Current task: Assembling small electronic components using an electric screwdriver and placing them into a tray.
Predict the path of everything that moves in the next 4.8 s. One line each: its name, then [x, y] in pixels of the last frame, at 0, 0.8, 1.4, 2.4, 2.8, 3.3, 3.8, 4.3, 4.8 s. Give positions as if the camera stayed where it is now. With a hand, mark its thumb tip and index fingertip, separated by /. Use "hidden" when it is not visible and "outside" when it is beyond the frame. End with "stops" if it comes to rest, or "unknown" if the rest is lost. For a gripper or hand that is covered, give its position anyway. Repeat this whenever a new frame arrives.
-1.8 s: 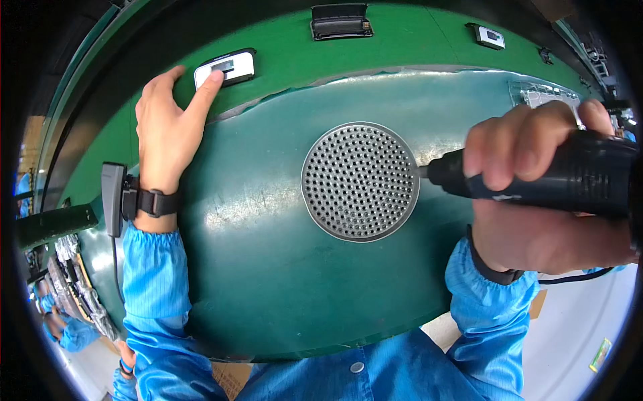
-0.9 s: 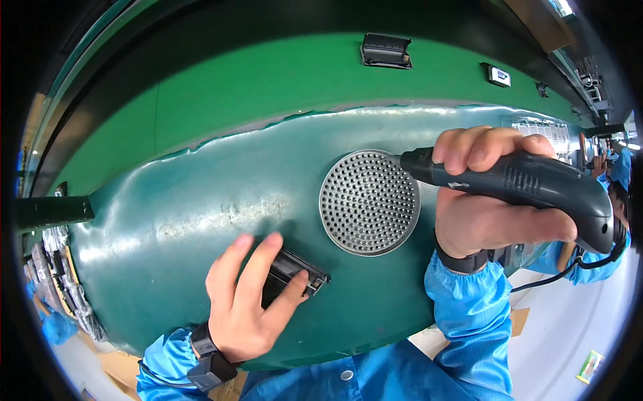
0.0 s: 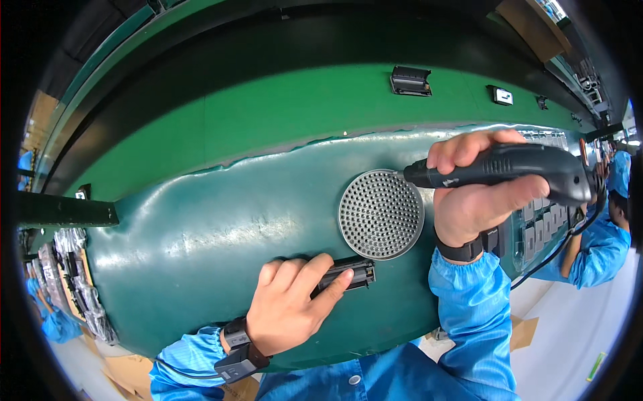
black electric screwdriver: [502, 165] [488, 285] [477, 286] [469, 314] [465, 336] [461, 340] [442, 331] [443, 342] [508, 233]
black and white plastic device housing: [342, 276] [328, 278] [327, 278] [327, 278] [329, 277] [329, 278] [333, 278] [336, 275] [331, 273]
left hand: [329, 294]/[348, 275] [349, 314]/[342, 302] [344, 313]/[335, 302] [344, 313]/[334, 302] [343, 317]/[340, 308] [342, 311]/[340, 279] [335, 297]/[339, 278] [334, 301]/[340, 280] [331, 301]/[339, 279]
right hand: [554, 205]/[495, 124] [557, 300]/[512, 249] [547, 305]/[488, 255] [528, 353]/[490, 290] [509, 383]/[482, 321] outside/[488, 329] outside/[441, 316] outside/[420, 324] [545, 296]/[517, 196]

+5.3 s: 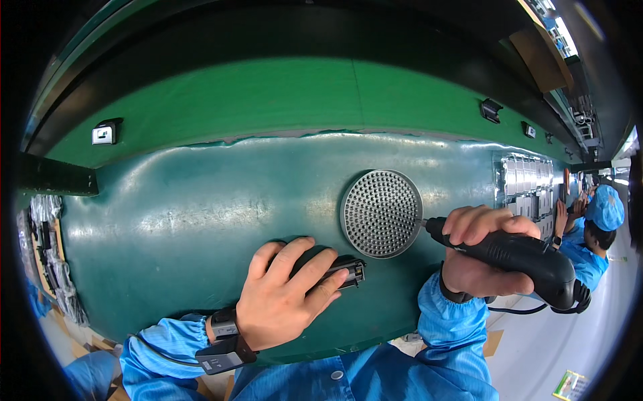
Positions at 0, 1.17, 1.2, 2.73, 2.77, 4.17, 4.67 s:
black electric screwdriver: [507, 252] [501, 298] [490, 307] [463, 319] [463, 319] [458, 336] [461, 336]
left hand: [328, 297]/[341, 276] [330, 296]/[341, 277] [331, 296]/[341, 277] [338, 309]/[343, 304] [338, 309]/[341, 305] [334, 310]/[337, 303] [335, 310]/[336, 300]
right hand: [524, 312]/[515, 221] [539, 343]/[537, 277] [533, 356]/[531, 296] [514, 355]/[484, 306] [514, 355]/[485, 306] [497, 380]/[477, 325] [511, 381]/[498, 326]

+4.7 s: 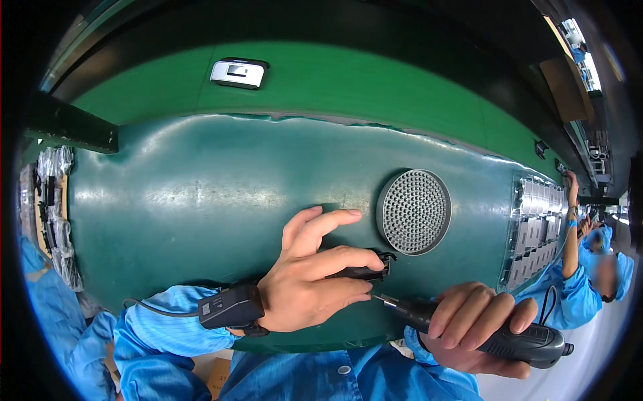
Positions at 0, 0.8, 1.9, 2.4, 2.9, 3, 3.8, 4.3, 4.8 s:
black electric screwdriver: [482, 333] [469, 339] [523, 263] [520, 250] [521, 282] [506, 317] [447, 327] [478, 324] [518, 250]
left hand: [357, 301]/[362, 290] [356, 294]/[375, 251] [349, 292]/[360, 250] [340, 288]/[353, 259] [343, 286]/[360, 258] [344, 287]/[364, 259] [347, 283]/[366, 259] [348, 283]/[362, 259] [341, 287]/[356, 260]
right hand: [521, 378]/[517, 325] outside/[499, 334] [545, 323]/[553, 243] [546, 302]/[541, 226] [553, 341]/[558, 266] [534, 373]/[545, 301] [450, 393]/[457, 310] [475, 379]/[477, 306] [545, 296]/[538, 227]

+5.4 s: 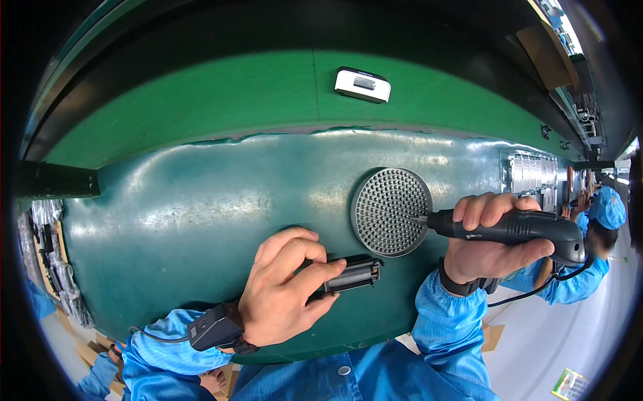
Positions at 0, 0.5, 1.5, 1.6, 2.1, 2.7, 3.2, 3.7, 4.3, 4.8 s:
black electric screwdriver: [505, 227] [509, 288] [420, 332] [424, 333] [450, 329] [450, 336] [403, 364] [392, 375] [501, 267] [491, 228]
black and white plastic device housing: [337, 277] [334, 278] [333, 276] [334, 277] [332, 279] [334, 280] [333, 280] [330, 281] outside [114, 125]
right hand: [549, 262]/[527, 198] [550, 342]/[547, 264] [466, 392]/[448, 313] [472, 391]/[454, 313] [501, 377]/[480, 306] [497, 384]/[480, 315] outside/[415, 357] outside/[383, 364] [535, 290]/[515, 236] [530, 232]/[507, 200]

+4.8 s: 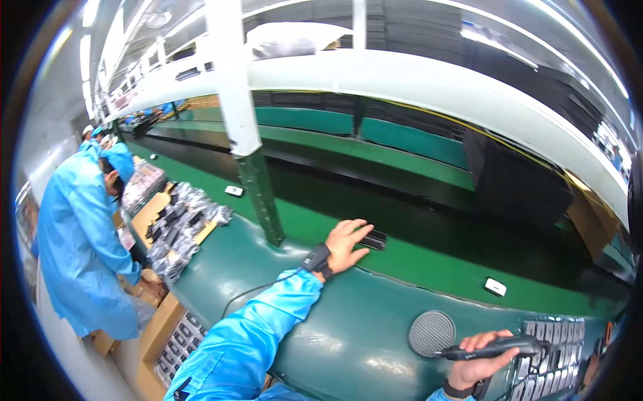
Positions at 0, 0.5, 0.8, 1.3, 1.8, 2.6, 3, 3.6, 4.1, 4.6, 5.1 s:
black electric screwdriver: [492, 348] [489, 346] [485, 339] [495, 331] [513, 336] [511, 340] [511, 340] [502, 345] [497, 341] [508, 339] [522, 347]
black and white plastic device housing: [373, 240] [388, 252] stops
black and white plastic device housing: [234, 190] [234, 190] [234, 190] [234, 190] [234, 190] [234, 190] [234, 190] [302, 203] [335, 227] [399, 273] [400, 322]
left hand: [366, 250]/[371, 225] [343, 342]/[345, 322] [343, 338]/[341, 320] [339, 335]/[336, 319] [340, 338]/[340, 322] [338, 331]/[340, 325] [340, 338]/[341, 307] [328, 200]/[314, 191] [269, 193]/[258, 194] [353, 270]/[361, 259] [385, 328]/[390, 321]
right hand: [519, 350]/[505, 331] [523, 335]/[506, 330] [519, 325]/[504, 326] [515, 322]/[511, 317] [527, 329]/[528, 324] [533, 339]/[534, 325] [529, 343]/[530, 328] [523, 350]/[521, 340] [514, 345]/[513, 332] [521, 339]/[521, 324] [534, 363]/[537, 324]

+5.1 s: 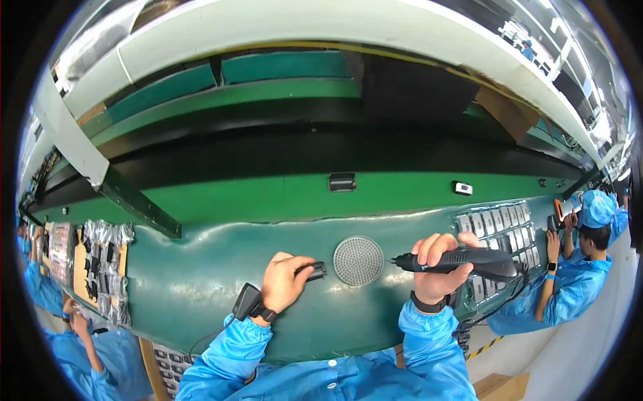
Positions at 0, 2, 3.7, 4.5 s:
black electric screwdriver: [457, 261] [396, 261] [378, 293] [404, 269]
black and white plastic device housing: [310, 272] hidden [340, 297] [334, 293]
right hand: [477, 277]/[467, 232] [426, 291]/[395, 237] [391, 318]/[375, 282] [434, 298]/[402, 244]

